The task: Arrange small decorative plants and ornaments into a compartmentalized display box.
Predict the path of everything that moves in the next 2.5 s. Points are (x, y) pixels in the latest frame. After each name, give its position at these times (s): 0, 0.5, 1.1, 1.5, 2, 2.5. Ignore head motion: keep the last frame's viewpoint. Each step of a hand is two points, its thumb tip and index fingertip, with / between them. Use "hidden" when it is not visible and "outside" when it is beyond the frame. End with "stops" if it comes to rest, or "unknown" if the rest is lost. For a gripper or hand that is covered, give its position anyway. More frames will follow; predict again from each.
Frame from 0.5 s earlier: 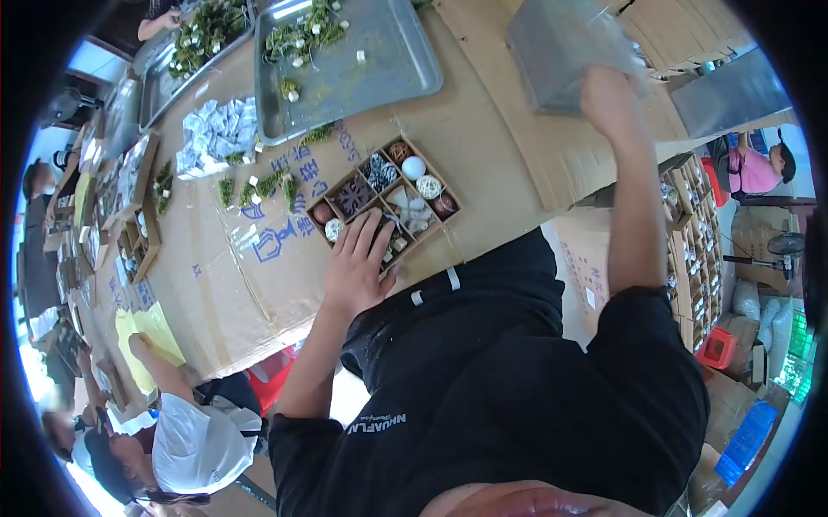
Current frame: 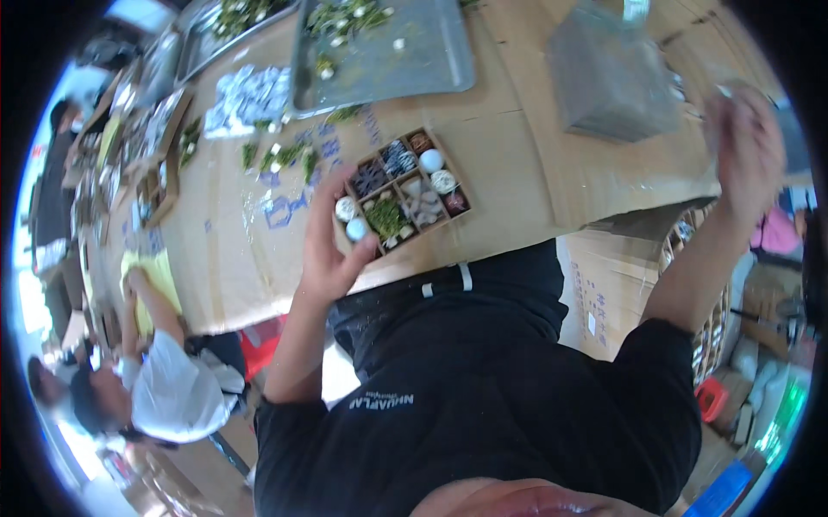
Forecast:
compartment box with ornaments and greenery: (401, 194) (398, 197) (400, 199) (365, 212) (236, 250) (236, 250)
clear plastic lid: (718, 78) (389, 184) (400, 197) (366, 210) (233, 248) (233, 248)
left hand: (379, 239)/(350, 172) (333, 192)/(321, 196) (348, 189)/(321, 193) (323, 239)/(295, 215) (389, 236)/(371, 204) (380, 235)/(364, 206)
right hand: (740, 96)/(727, 73) (444, 130)/(438, 129) (448, 147)/(455, 142) (424, 208)/(434, 200) (697, 100)/(700, 91) (694, 112)/(689, 97)

